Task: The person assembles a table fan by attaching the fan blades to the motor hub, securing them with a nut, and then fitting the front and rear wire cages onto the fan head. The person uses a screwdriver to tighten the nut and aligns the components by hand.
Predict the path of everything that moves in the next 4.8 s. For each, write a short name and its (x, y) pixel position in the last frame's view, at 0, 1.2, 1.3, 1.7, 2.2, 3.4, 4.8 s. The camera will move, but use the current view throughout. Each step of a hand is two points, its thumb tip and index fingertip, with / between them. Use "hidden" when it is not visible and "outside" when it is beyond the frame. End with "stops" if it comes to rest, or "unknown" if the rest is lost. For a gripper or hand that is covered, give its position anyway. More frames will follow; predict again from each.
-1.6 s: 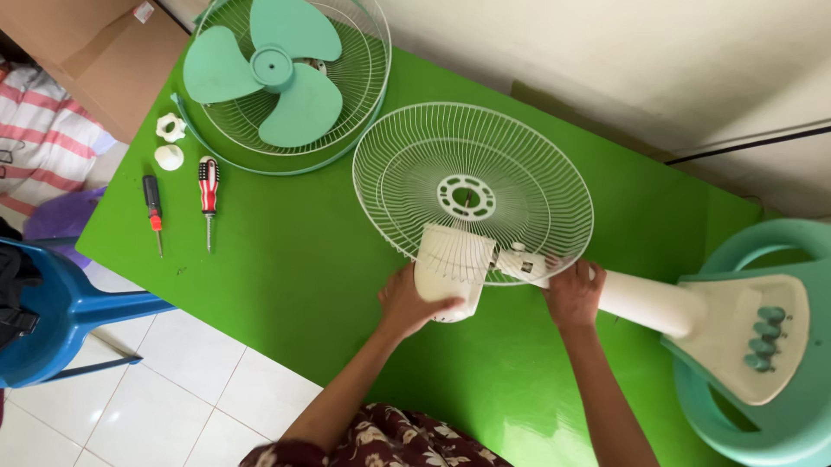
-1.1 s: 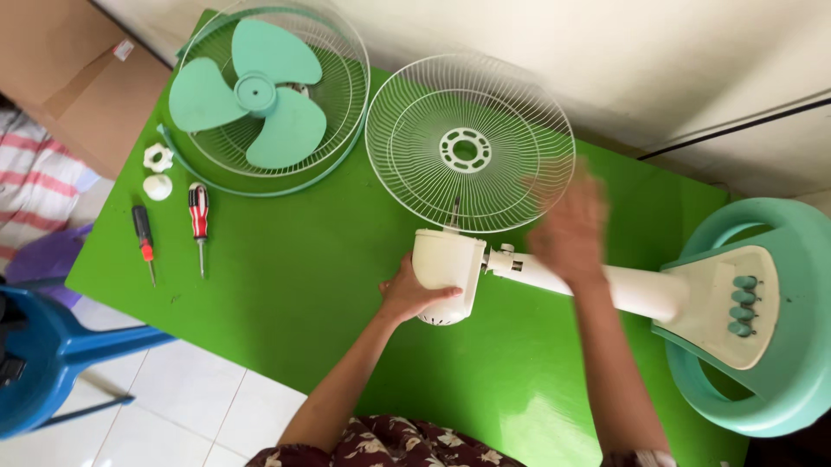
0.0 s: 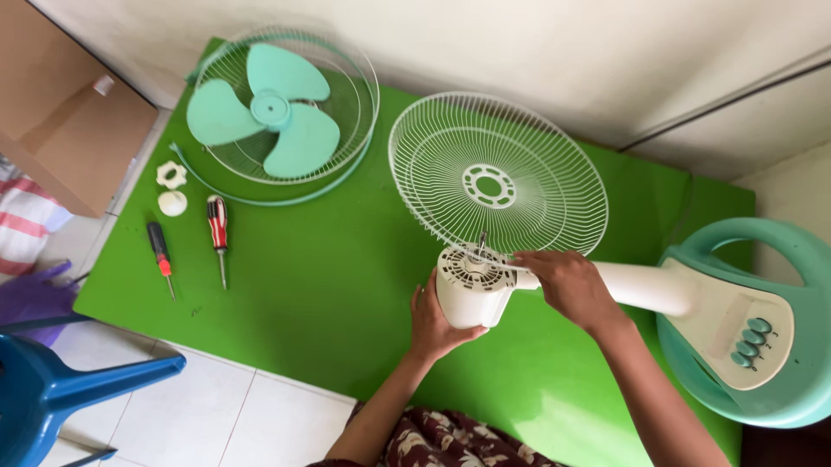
white rear wire fan cage: (488, 185) (535, 294) (534, 297) (527, 281) (529, 270) (591, 293) (616, 354)
white and teal fan body with motor and base: (630, 284) (646, 306) stops
left hand: (485, 328)/(438, 272) (459, 329)/(454, 289) (425, 290)/(436, 279) (448, 313)/(425, 272) (425, 340)/(420, 285) (478, 350)/(477, 287) (493, 248)/(503, 256)
right hand: (534, 272)/(513, 260) (586, 419)/(567, 393) (587, 441)/(570, 399) (608, 385)/(637, 360) (594, 404)/(646, 363) (569, 412)/(615, 384) (567, 456)/(602, 465)

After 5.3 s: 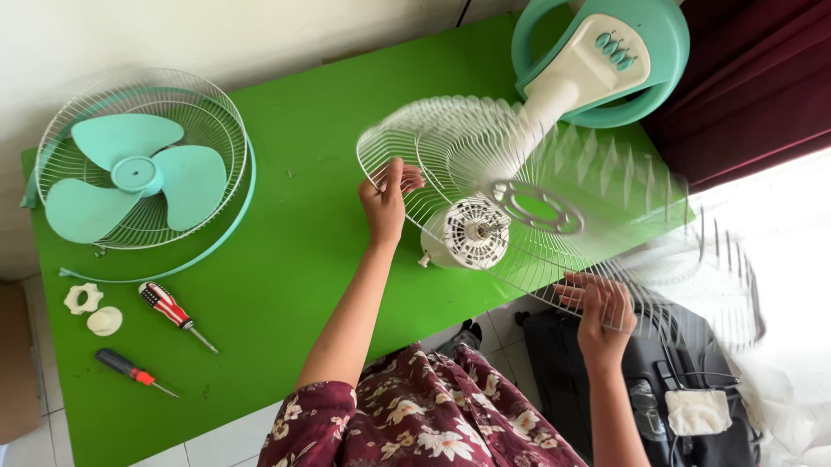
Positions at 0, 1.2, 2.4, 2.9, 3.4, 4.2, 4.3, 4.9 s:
white rear wire fan cage: (535, 206) (376, 183) (368, 216) (268, 305) (170, 239) (159, 173) (161, 164) (161, 164)
white and teal fan body with motor and base: (541, 113) (555, 140) (536, 141) stops
left hand: (396, 162)/(414, 171) (290, 265)/(315, 265) (282, 333)/(310, 325) (153, 436)/(202, 412) (94, 366)/(50, 356) (96, 248)/(44, 245) (88, 241)/(43, 241) (118, 293)/(83, 268)
right hand: (593, 287)/(588, 277) (509, 270)/(516, 244) (489, 241)/(499, 224) (404, 302)/(364, 297) (263, 246)/(262, 232) (230, 197)/(265, 172) (230, 202)/(264, 174) (235, 288)/(267, 246)

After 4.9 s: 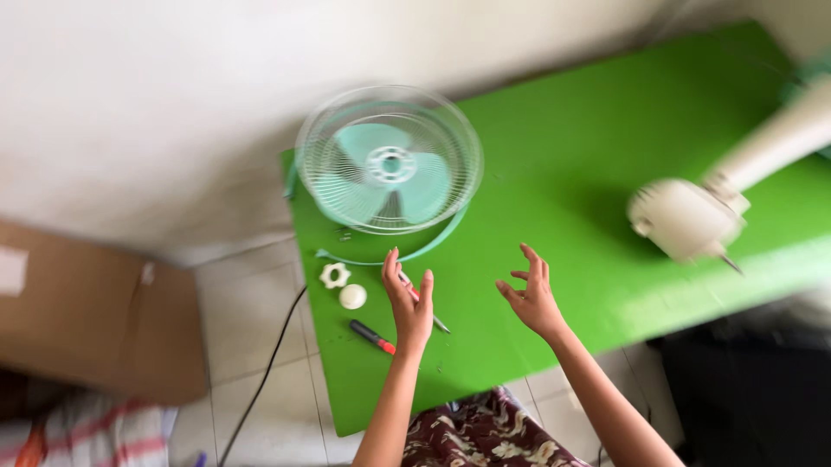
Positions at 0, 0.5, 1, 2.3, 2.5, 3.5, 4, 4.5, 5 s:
white and teal fan body with motor and base: (775, 143) (775, 143) (775, 143) outside outside outside outside outside (739, 155)
left hand: (428, 273)/(394, 249) (575, 318)/(557, 287) (697, 294)/(667, 269) (720, 243)/(672, 246) (722, 253)/(669, 256) outside outside outside (716, 284)/(691, 222)
right hand: (500, 281)/(527, 245) (632, 352)/(650, 319) (825, 319)/(824, 289) (768, 213)/(746, 187) (760, 205)/(744, 195) outside (784, 110)/(786, 81) (790, 156)/(797, 114) (769, 277)/(755, 217)

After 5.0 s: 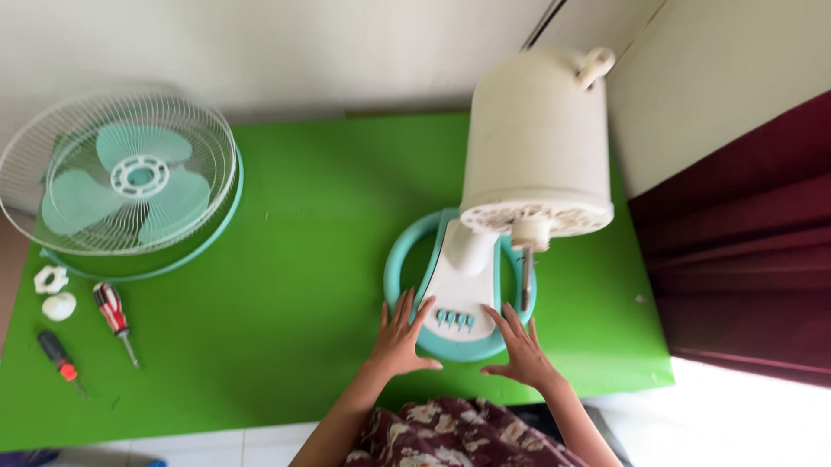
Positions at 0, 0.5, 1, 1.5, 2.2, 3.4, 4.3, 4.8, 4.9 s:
white and teal fan body with motor and base: (475, 241) (464, 231) (463, 216) (457, 217) (470, 217) (478, 210) (480, 243) stops
left hand: (437, 369)/(430, 298) (436, 355)/(408, 281) (433, 343)/(405, 270) (435, 346)/(404, 277) (423, 332)/(409, 276) (523, 148)/(489, 79) (479, 404)/(431, 317) outside outside
right hand: (485, 371)/(488, 307) (472, 346)/(478, 291) (473, 335)/(475, 278) (474, 335)/(471, 277) (483, 322)/(501, 267) (618, 164)/(595, 107) (584, 360)/(606, 285) outside/(290, 463) outside

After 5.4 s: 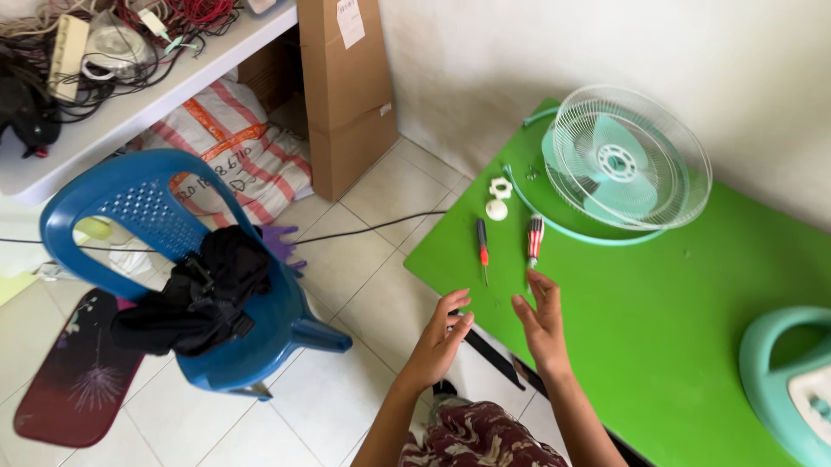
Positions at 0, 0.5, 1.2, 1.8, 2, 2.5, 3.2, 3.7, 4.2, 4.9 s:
white rear wire fan cage: (617, 162) (617, 162) (617, 162) (617, 162) (617, 162) (534, 150) (526, 135) (407, 219) (341, 271) outside
left hand: (469, 317)/(466, 293) (433, 222)/(439, 216) (412, 157)/(424, 165) (459, 106)/(471, 116) (492, 92)/(503, 95) (504, 97)/(511, 103) (532, 49)/(552, 57) (477, 122)/(493, 134) (414, 265)/(425, 284) (499, 452)/outside
right hand: (517, 299)/(530, 276) (480, 226)/(495, 209) (466, 195)/(488, 196) (506, 194)/(526, 213) (503, 192)/(521, 214) (487, 194)/(500, 217) (453, 189)/(464, 212) (320, 310)/(333, 316) (296, 383)/(298, 412) outside

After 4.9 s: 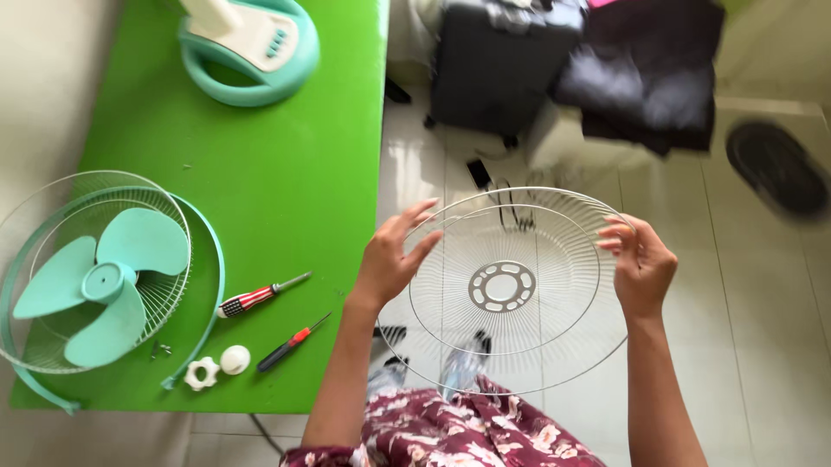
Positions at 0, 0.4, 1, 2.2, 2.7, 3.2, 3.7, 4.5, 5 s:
white rear wire fan cage: (503, 285) (521, 158) (458, 4) outside outside outside outside outside outside
left hand: (439, 232)/(432, 196) (404, 193)/(401, 182) (331, 95)/(341, 86) outside outside outside outside outside outside
right hand: (625, 219)/(612, 216) (646, 121)/(627, 122) outside outside outside outside outside outside outside

